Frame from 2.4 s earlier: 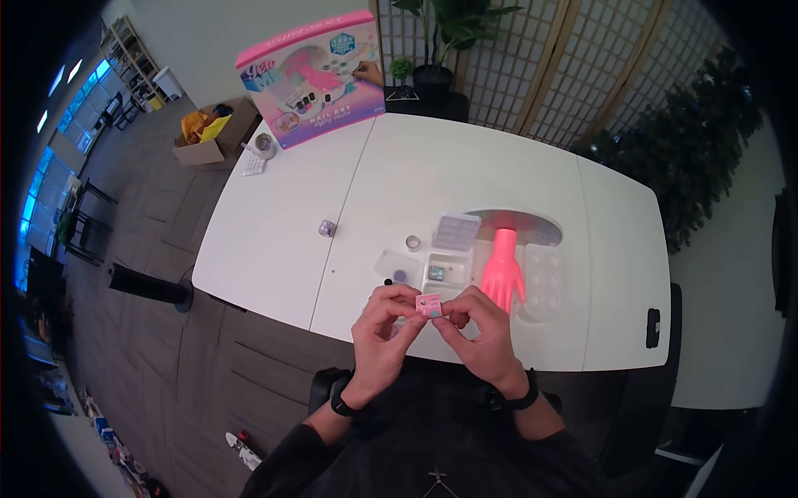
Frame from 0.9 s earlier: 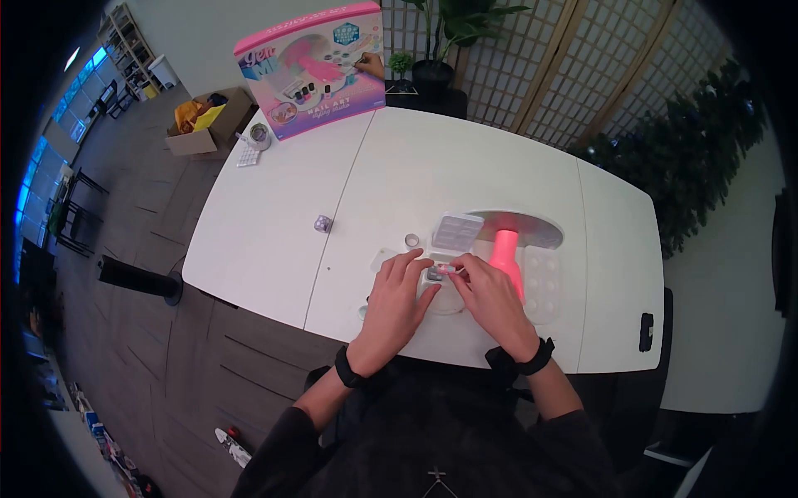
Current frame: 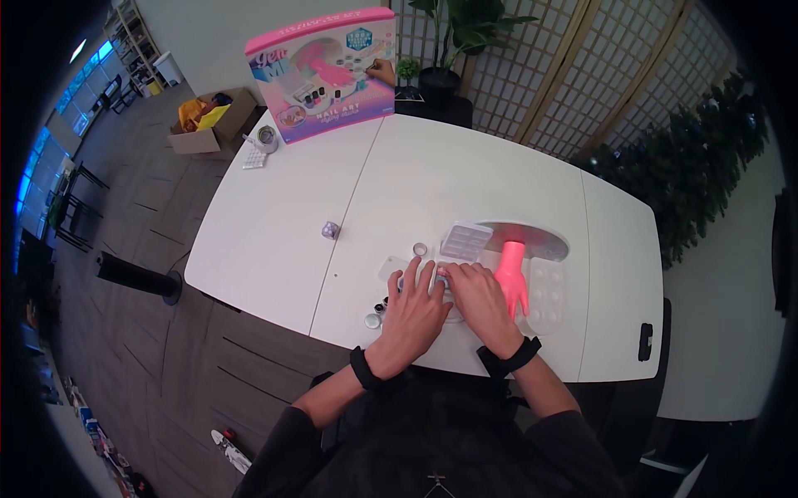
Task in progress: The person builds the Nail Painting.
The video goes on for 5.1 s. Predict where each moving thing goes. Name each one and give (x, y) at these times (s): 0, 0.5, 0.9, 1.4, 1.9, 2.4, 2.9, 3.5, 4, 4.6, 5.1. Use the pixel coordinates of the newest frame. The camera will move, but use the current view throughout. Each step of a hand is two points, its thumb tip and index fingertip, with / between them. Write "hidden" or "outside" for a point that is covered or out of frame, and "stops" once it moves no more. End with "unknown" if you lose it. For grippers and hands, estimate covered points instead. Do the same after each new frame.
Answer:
white false nail pack: (420, 249) (420, 249) (417, 250) (438, 300) (447, 312) (449, 314) (457, 312) (463, 315) (465, 321) (461, 320) (472, 319)
left hand: (446, 301)/(440, 279) (407, 258)/(411, 246) (410, 253)/(410, 247) (423, 316)/(425, 308) (433, 324)/(440, 313) (443, 323)/(448, 316) (446, 321)/(447, 312) (454, 321)/(454, 321) (459, 332)/(452, 330) (458, 328)/(453, 318) (464, 329)/(464, 319)
right hand: (454, 280)/(448, 267) (462, 277)/(464, 266) (466, 282)/(467, 274) (441, 313)/(442, 298) (446, 323)/(453, 320) (452, 320)/(456, 318) (461, 317)/(462, 309) (461, 321)/(471, 323) (465, 321)/(473, 324) (466, 325)/(471, 320) (476, 324)/(483, 323)

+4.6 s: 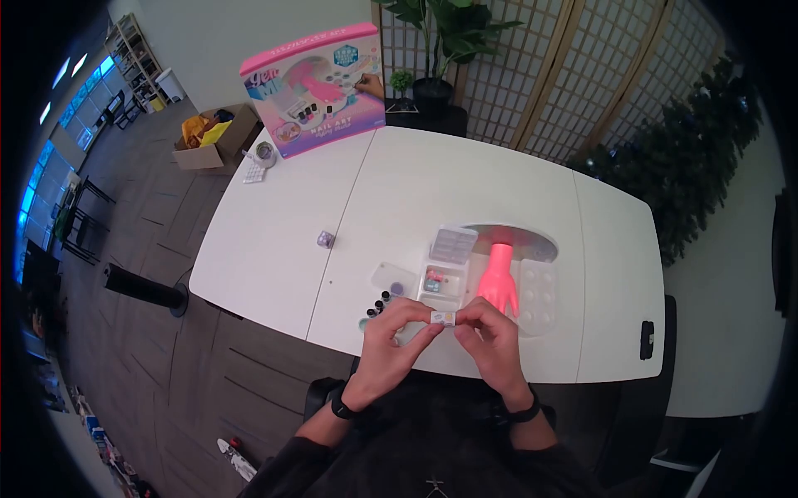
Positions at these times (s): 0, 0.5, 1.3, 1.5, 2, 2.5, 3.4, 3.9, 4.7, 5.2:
white false nail pack: (443, 319) (455, 318) (454, 316) (452, 281) hidden hidden (454, 280) stops
purple false nail pack: (325, 239) (325, 239) (325, 239) (325, 239) (325, 239) (325, 239) (326, 228) (420, 325) (438, 335) (430, 339)
left hand: (441, 327)/(436, 317) (448, 328)/(447, 318) (445, 326)/(448, 315) (415, 306)/(423, 296) (364, 293)/(369, 287) (313, 244)/(305, 236) (324, 231)/(323, 234) (407, 328)/(405, 324) (434, 338)/(433, 340) (426, 335)/(415, 348)
right hand: (448, 324)/(453, 319) (459, 323)/(467, 322) (460, 316)/(466, 309) (460, 286)/(469, 284) (453, 284)/(459, 282) (455, 282)/(460, 283) (466, 297)/(471, 289) (418, 336)/(424, 313) (440, 339)/(450, 340) (433, 355)/(440, 325)

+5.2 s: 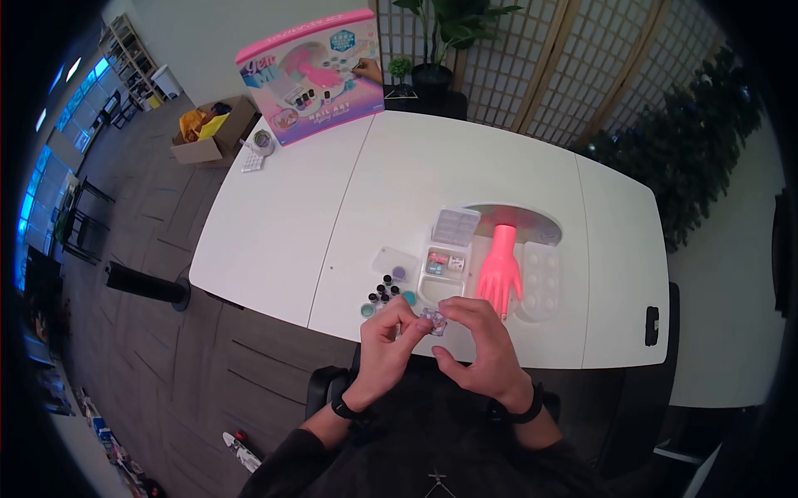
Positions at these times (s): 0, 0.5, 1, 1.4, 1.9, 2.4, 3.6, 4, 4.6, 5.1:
purple false nail pack: (434, 321) (444, 321) (443, 323) (443, 320) (448, 314) (451, 313) (497, 275) (468, 254) (455, 258) (454, 259)
left hand: (430, 318)/(418, 332) (435, 332)/(440, 319) (441, 333)/(440, 328) (442, 326)/(435, 326) (440, 324)/(442, 319) (437, 310)/(444, 312) (452, 284)/(453, 280) (455, 287)/(460, 271) (452, 296)/(457, 281) (450, 293)/(453, 276)
right hand: (436, 340)/(444, 307) (441, 327)/(448, 310) (453, 325)/(462, 308) (445, 327)/(453, 327) (453, 325)/(458, 303) (451, 326)/(462, 309) (499, 287)/(505, 281) (473, 256)/(478, 253) (463, 257)/(467, 257) (463, 261)/(465, 258)

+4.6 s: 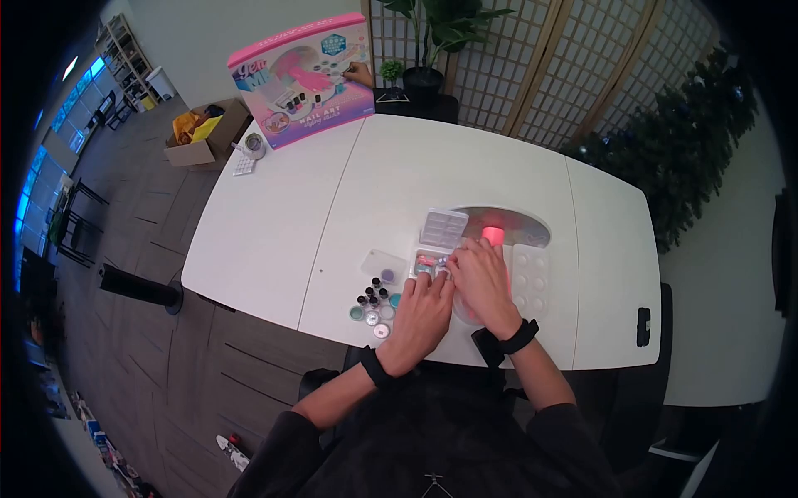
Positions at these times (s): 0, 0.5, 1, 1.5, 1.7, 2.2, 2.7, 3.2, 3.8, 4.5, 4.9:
clear plastic lid: (384, 266) (384, 266) (384, 266) (384, 266) (384, 266) (382, 263) (381, 253) (437, 263) (440, 262) (430, 263) (432, 261)
left hand: (440, 298)/(445, 283) (438, 295)/(441, 278) (439, 296)/(443, 272) (440, 294)/(443, 269) (440, 296)/(444, 269) (357, 272)/(374, 239) (367, 265)/(379, 233) (417, 274)/(428, 239) (416, 272)/(425, 244) (411, 274)/(421, 244) (407, 267)/(411, 235)
right hand: (451, 260)/(455, 260) (451, 264)/(453, 261) (454, 270)/(448, 257) (456, 271)/(450, 260) (458, 269)/(453, 259) (467, 422)/(453, 432) (503, 484)/outside (536, 497)/outside (471, 284)/(473, 262) (448, 277)/(450, 250) (446, 277)/(448, 244)

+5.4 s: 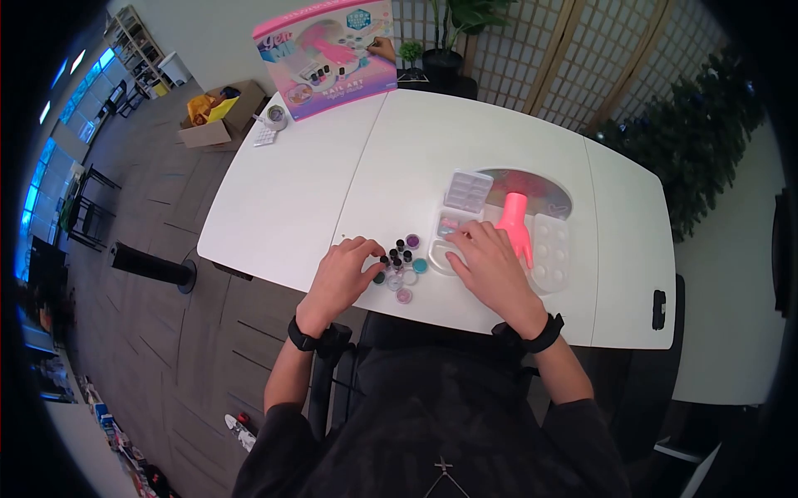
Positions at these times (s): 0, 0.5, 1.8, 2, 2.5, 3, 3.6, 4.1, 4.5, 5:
pale nail polish bottle: (393, 254) (399, 249) hidden hidden hidden (442, 246) stops
bright pink nail polish bottle: (408, 258) hidden hidden hidden (397, 260) (453, 258) stops
light pink nail polish bottle: (384, 261) hidden hidden hidden (380, 252) (424, 266) (433, 268) (455, 291) stops
left hand: (380, 265)/(378, 251) (391, 245)/(387, 233) (390, 252)/(389, 239) (390, 253)/(388, 243) (373, 241)/(373, 235) (418, 240)/(423, 240) (428, 258)/(427, 248) (455, 297)/(456, 285) (454, 298)/(454, 284) (393, 252)/(399, 237)
right hand: (451, 255)/(448, 235) (465, 257)/(464, 250) (411, 271)/(408, 260) (403, 268)/(403, 256) (400, 260)/(403, 252) (458, 242)/(459, 239) (456, 252)/(465, 240) (457, 254)/(463, 241) (459, 261)/(462, 241) (433, 261)/(433, 243)

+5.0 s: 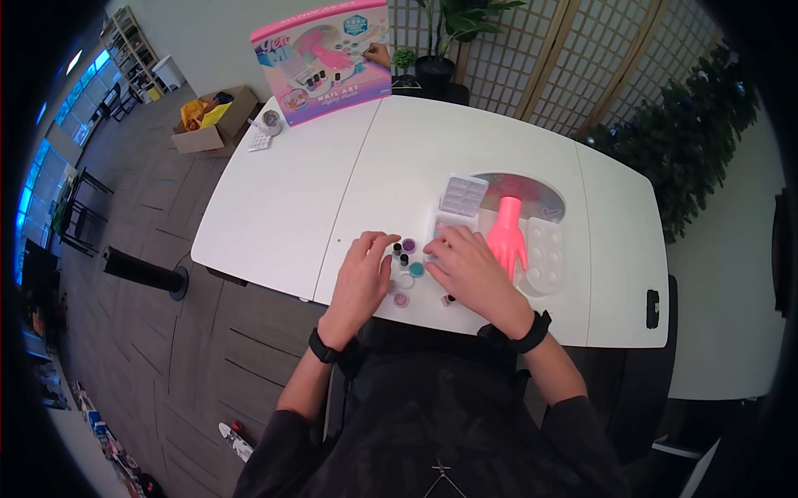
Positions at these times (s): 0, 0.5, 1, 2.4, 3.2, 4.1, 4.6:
lilac nail polish bottle: (404, 261) (414, 253) (469, 251) stops
teal nail polish bottle: (397, 250) (392, 252) (421, 253) (498, 358) (496, 364) (541, 312) (538, 309)
left hand: (390, 256)/(396, 240) (386, 244)/(390, 234) (414, 245)/(422, 235) (471, 372)/(495, 363) (489, 367)/(498, 353) (507, 322)/(523, 298) (486, 335)/(499, 319)
right hand: (430, 264)/(430, 246) (421, 249)/(424, 240) (468, 252)/(472, 243) (507, 347)/(507, 341) (494, 371)/(498, 357) (533, 314)/(542, 308) (530, 326)/(545, 298)

